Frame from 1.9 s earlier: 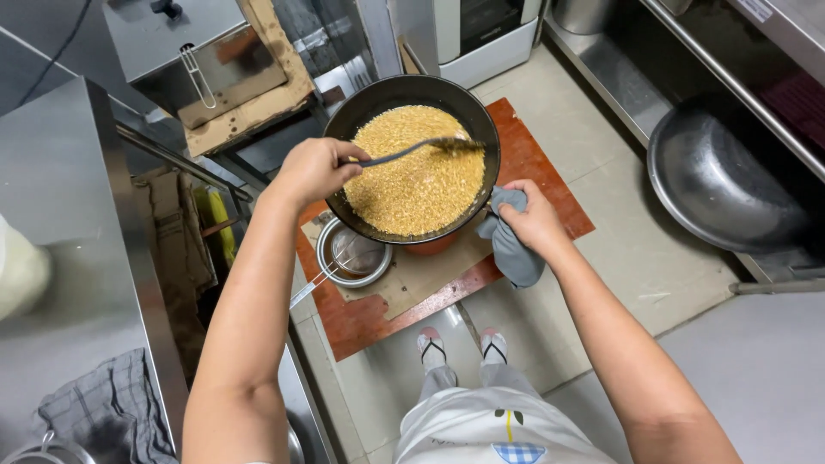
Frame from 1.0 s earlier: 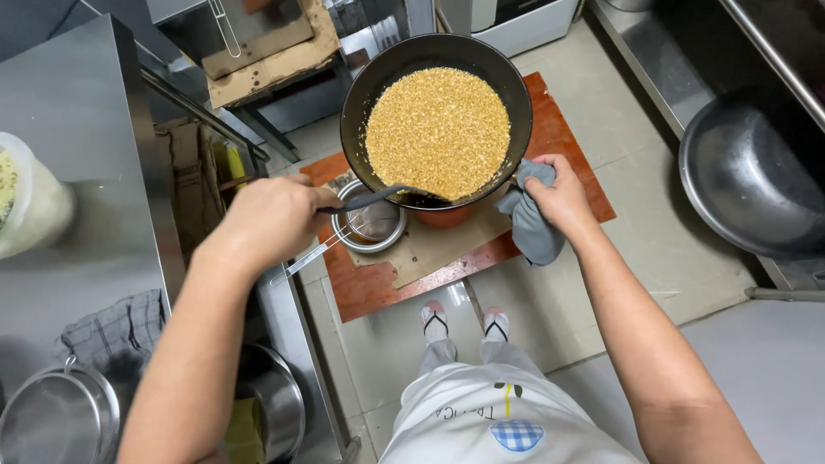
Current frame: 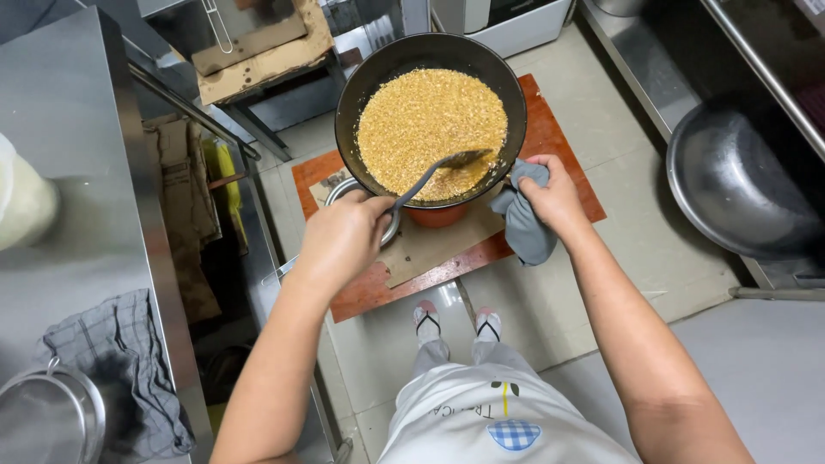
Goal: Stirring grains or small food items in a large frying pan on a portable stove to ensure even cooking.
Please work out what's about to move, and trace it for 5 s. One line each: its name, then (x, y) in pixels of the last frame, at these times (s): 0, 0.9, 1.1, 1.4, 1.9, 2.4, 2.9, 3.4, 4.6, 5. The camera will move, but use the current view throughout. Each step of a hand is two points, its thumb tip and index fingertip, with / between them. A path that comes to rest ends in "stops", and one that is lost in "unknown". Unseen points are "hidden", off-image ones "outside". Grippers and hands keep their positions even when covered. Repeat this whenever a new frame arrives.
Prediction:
dark grey slotted spatula: (431, 171) (376, 181) (366, 167) (355, 170) (341, 137) (374, 89) (410, 77) (340, 141) (392, 171) (396, 165)
left hand: (387, 221)/(393, 210) (325, 210)/(329, 212) (313, 202)/(318, 206) (321, 198)/(316, 205) (299, 152)/(296, 159) (323, 101)/(325, 108) (351, 89)/(355, 91) (272, 155)/(277, 165) (356, 198)/(360, 192) (369, 191)/(374, 189)

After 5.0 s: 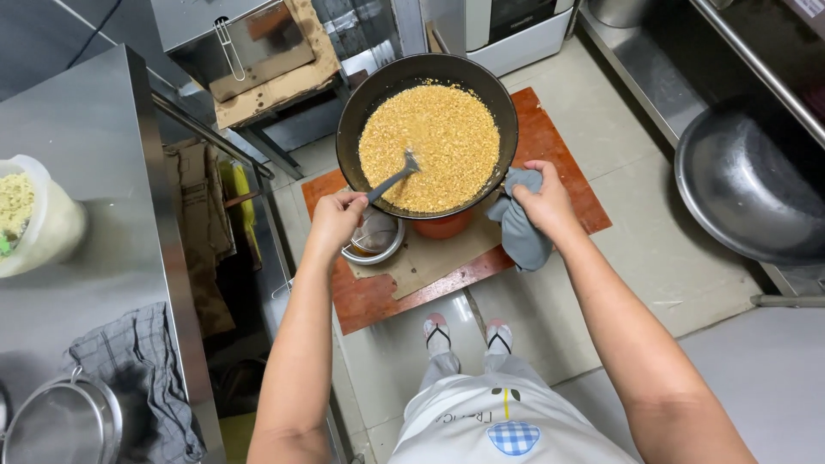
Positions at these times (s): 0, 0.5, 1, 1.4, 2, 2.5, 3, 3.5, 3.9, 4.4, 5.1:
dark grey slotted spatula: (393, 179) (392, 178) (391, 179) (399, 195) (388, 178) (379, 151) (346, 118) (413, 97) (437, 147) (358, 203) (399, 136)
left hand: (367, 204)/(372, 202) (365, 204)/(371, 204) (365, 205)/(371, 205) (367, 210)/(374, 208) (357, 203)/(363, 202) (355, 202)/(356, 193) (331, 171)/(328, 160) (374, 144)/(377, 132) (380, 176)/(384, 172) (303, 231)/(303, 232) (363, 183)/(365, 177)

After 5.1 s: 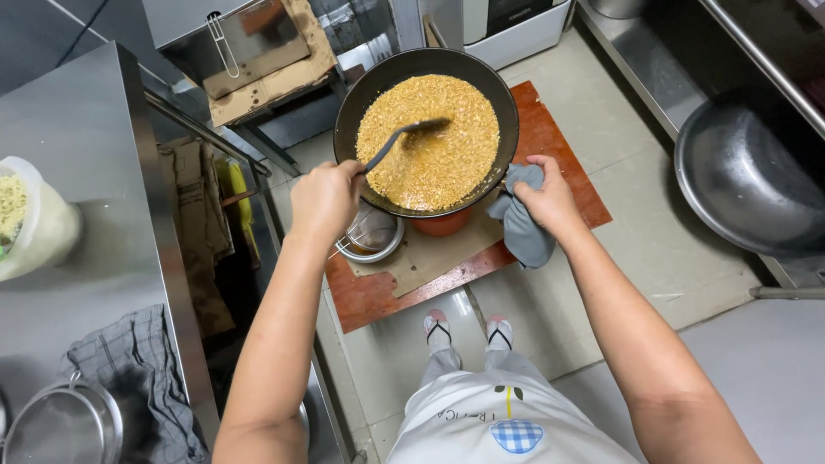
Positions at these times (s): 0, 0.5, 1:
dark grey slotted spatula: (398, 133) (406, 118) (384, 182)
left hand: (362, 181)/(364, 175) (375, 168)/(378, 160) (350, 228)/(352, 224)

